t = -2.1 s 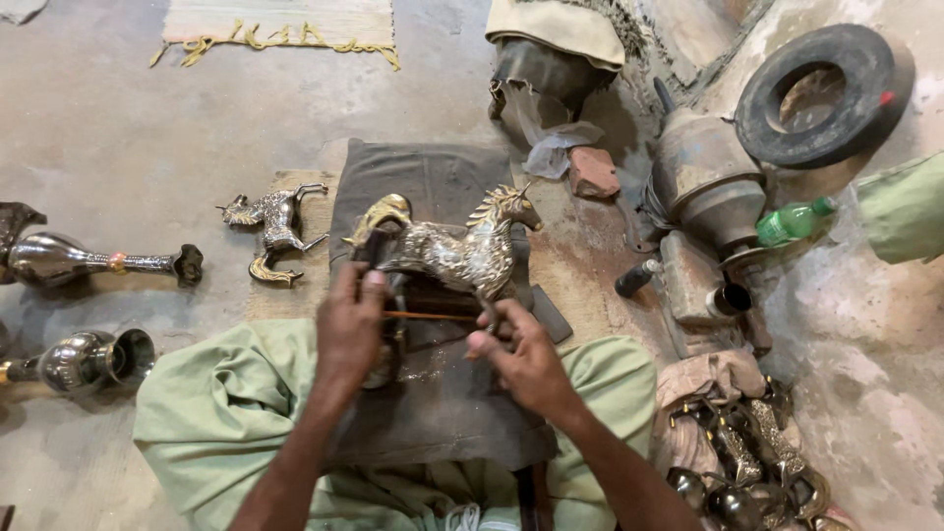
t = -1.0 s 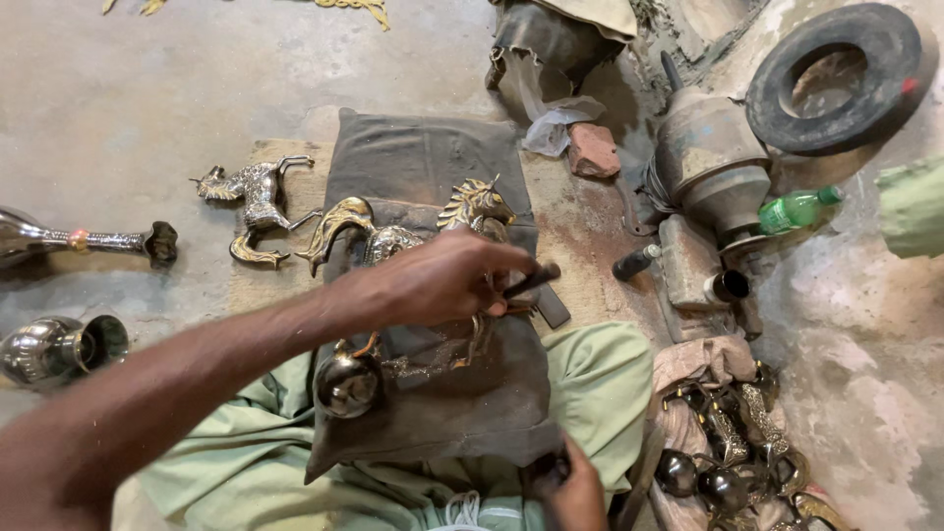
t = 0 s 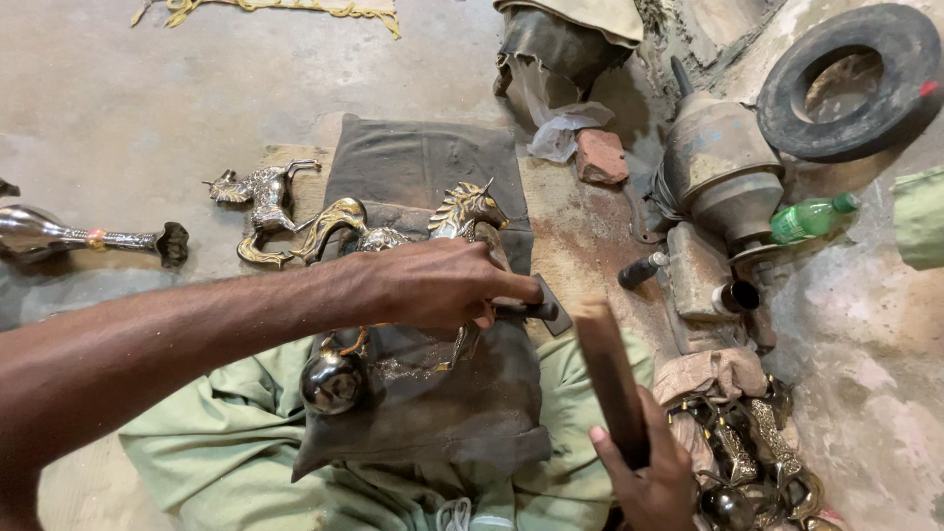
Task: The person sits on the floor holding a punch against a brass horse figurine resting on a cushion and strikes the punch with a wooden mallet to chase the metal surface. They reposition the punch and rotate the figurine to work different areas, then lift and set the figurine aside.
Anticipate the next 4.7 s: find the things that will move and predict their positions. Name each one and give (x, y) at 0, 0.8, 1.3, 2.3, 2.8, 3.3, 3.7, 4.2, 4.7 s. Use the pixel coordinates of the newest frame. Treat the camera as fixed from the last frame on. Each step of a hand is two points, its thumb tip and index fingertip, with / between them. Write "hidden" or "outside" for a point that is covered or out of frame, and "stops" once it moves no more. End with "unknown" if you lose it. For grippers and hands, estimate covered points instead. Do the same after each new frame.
dark metal punch: (525, 310) (519, 306) (513, 302) (495, 292) (484, 286) (452, 274) (435, 279) (435, 281) (452, 280)
wooden stick mallet: (614, 386) (606, 374) (668, 379) (619, 354) (649, 338) (619, 310) (563, 305) (564, 311) (568, 312)
left hand: (488, 319)/(526, 300) (480, 315)/(519, 297) (474, 310)/(514, 292) (459, 308)/(498, 284) (448, 302)/(488, 275) (416, 295)/(461, 261) (401, 294)/(449, 265) (397, 297)/(449, 265) (412, 296)/(460, 266)
right hand: (598, 430)/(630, 384) (596, 419)/(633, 373) (606, 412)/(646, 368) (618, 399)/(657, 351) (643, 396)/(681, 338) (648, 376)/(668, 292) (635, 377)/(648, 287) (615, 386)/(630, 307) (603, 380)/(629, 315)

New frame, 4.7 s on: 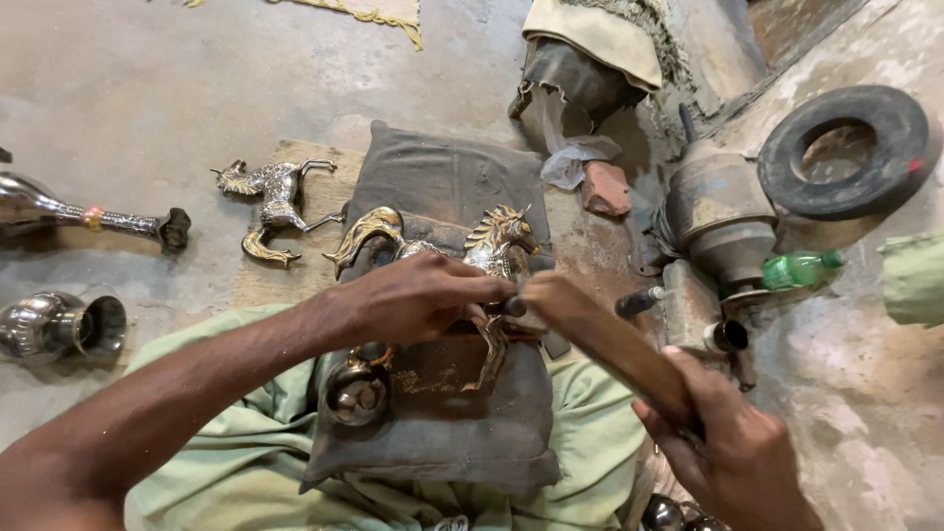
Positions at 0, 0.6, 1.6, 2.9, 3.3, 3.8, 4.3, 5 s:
large engraved brass horse figurine: (438, 263) (442, 275) (387, 279) stops
dark metal punch: (504, 307) (489, 310) (574, 286) (582, 301) (573, 308) (568, 314) (562, 317) (569, 324)
wooden stick mallet: (611, 347) (604, 372) (611, 318) (673, 348) (679, 358) (680, 363) (673, 365) (674, 368)
left hand: (460, 318)/(517, 295) (508, 310)/(532, 284) (543, 304)/(589, 264) (547, 317)/(599, 281) (546, 317)/(593, 289) (543, 321)/(575, 301) (531, 319)/(552, 312) (539, 329)/(574, 314)
right hand: (642, 416)/(677, 358) (617, 430)/(654, 373) (629, 380)/(636, 332) (643, 366)/(670, 329) (640, 373)/(665, 342) (637, 374)/(665, 342) (633, 377)/(665, 346) (633, 375)/(658, 353)

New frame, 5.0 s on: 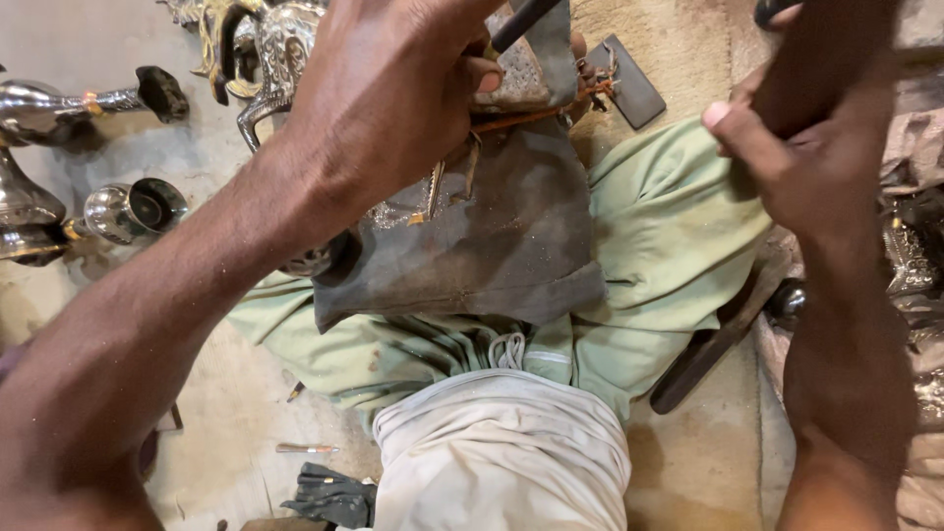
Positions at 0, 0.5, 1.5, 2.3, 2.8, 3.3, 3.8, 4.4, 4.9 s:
dark metal punch: (521, 22) (527, 27) (529, 33) (526, 32) (524, 32) (517, 37) (513, 41) (503, 41) (476, 26)
wooden stick mallet: (816, 59) (805, 59) (707, 63) (751, 55) (773, 52) (784, 44) (829, 39) (795, 47) (749, 23)
left hand: (471, 55)/outside (459, 65)/outside (462, 67)/outside (445, 79)/outside (439, 89)/outside (436, 84)/outside (421, 96)/(491, 4) (418, 95)/outside (431, 89)/outside
right hand: (721, 98)/(783, 34) (709, 114)/(774, 46) (710, 124)/(758, 73) (730, 127)/(762, 96) (735, 118)/(788, 65) (732, 106)/(810, 40) (724, 129)/(806, 64) (773, 112)/(848, 35) (809, 108)/(849, 103)

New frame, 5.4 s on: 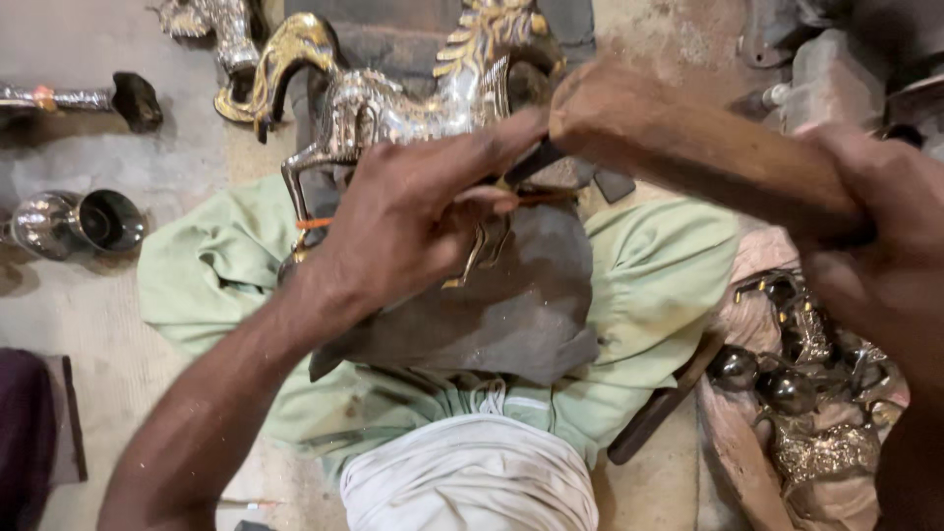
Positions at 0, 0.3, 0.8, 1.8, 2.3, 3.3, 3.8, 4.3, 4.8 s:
dark metal punch: (534, 161) (508, 142) (419, 160) hidden hidden (428, 194) (428, 202) (436, 208) (443, 213)
wooden stick mallet: (708, 155) (720, 124) (660, 103) (582, 80) (570, 114) (530, 24) (485, 83) (562, 132) (572, 132)
left hand: (479, 201)/(543, 105) (465, 180)/(495, 92) (453, 193)/(404, 119) (444, 209)/(438, 179) (439, 224)/(405, 183) (454, 210)/(430, 179) (454, 220)/(427, 175) (463, 225)/(433, 190) (459, 230)/(427, 176)
right hand: (797, 222)/(829, 239) (813, 186)/(819, 136) (786, 134)/(783, 21) (778, 49)/outside (784, 46)/outside (821, 58)/(759, 13) (804, 98)/(750, 21) (810, 87)/outside (806, 86)/outside

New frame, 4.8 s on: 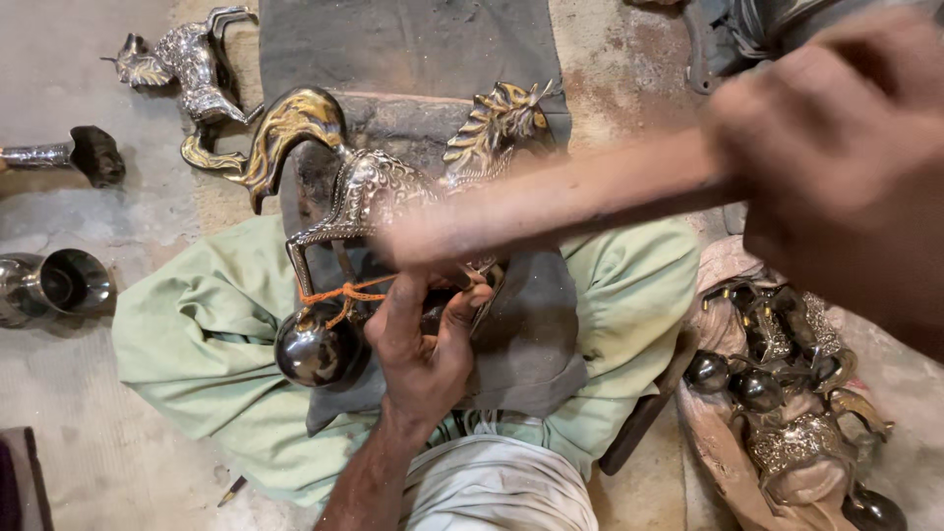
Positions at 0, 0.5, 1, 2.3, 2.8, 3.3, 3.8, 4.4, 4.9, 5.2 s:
dark metal punch: (450, 274) (457, 277) (468, 298) (590, 218) (595, 219) (594, 229) (599, 235) (594, 250) (589, 255) (587, 259)
wooden stick mallet: (568, 199) (578, 160) (609, 214) (670, 226) (709, 230) (656, 245) (676, 250) (657, 263) (718, 257) (645, 273)
left hand: (466, 288)/(434, 242) (468, 295)/(460, 265) (478, 311)/(476, 291) (550, 244)/(620, 181) (547, 249)/(619, 189) (556, 257)/(618, 197) (558, 264)/(624, 210) (544, 270)/(623, 222) (530, 268)/(615, 228) (519, 270)/(616, 235)
right hand: (769, 161)/(738, 101) (762, 192)/(751, 117) (754, 205)/(764, 159) (701, 294)/(736, 252) (684, 293)/(722, 253) (672, 301)/(706, 266) (673, 301)/(711, 267) (658, 314)/(702, 280) (647, 322)/(692, 285) (647, 329)/(693, 287)

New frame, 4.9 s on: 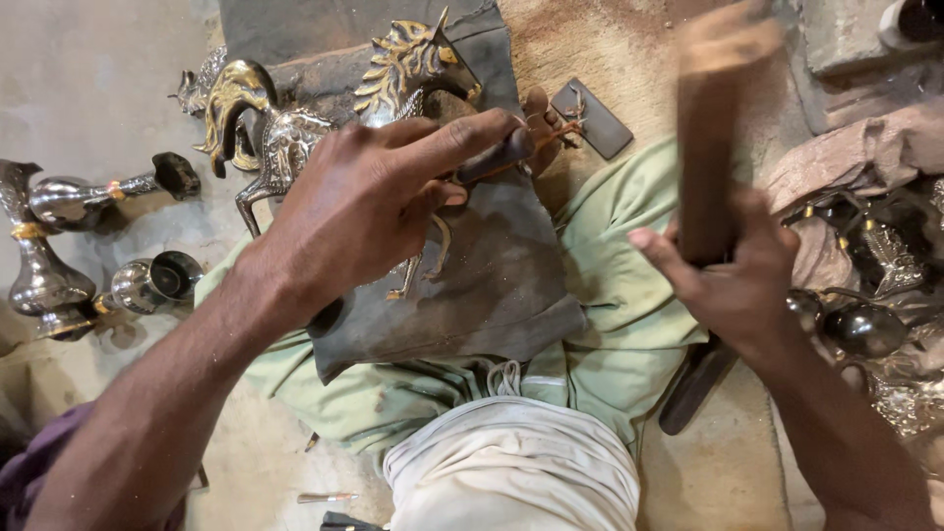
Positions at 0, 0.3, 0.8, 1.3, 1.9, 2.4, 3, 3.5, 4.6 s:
large engraved brass horse figurine: (333, 143) (333, 143) (333, 143) (333, 143) (333, 143) (333, 143) (324, 150) (314, 149) (309, 154)
dark metal punch: (493, 158) (489, 164) (489, 176) (479, 187) (477, 196) (456, 201) (423, 216) (410, 212) (388, 227)
wooden stick mallet: (715, 140) (624, 180) (721, 160) (617, 194) (698, 193) (633, 211) (631, 204) (713, 197) (623, 229)
left hand: (435, 186)/(507, 117) (421, 190)/(509, 125) (436, 203)/(505, 133) (436, 213)/(510, 144) (410, 216)/(492, 158) (398, 222)/(478, 162) (382, 233)/(437, 170) (392, 231)/(414, 165) (367, 248)/(379, 195)
right hand: (637, 241)/(684, 184) (638, 250)/(686, 186) (637, 242)/(684, 210) (633, 243)/(673, 202) (648, 243)/(697, 204) (657, 244)/(713, 203) (660, 233)/(707, 211) (705, 232)/(751, 220) (632, 266)/(663, 224)

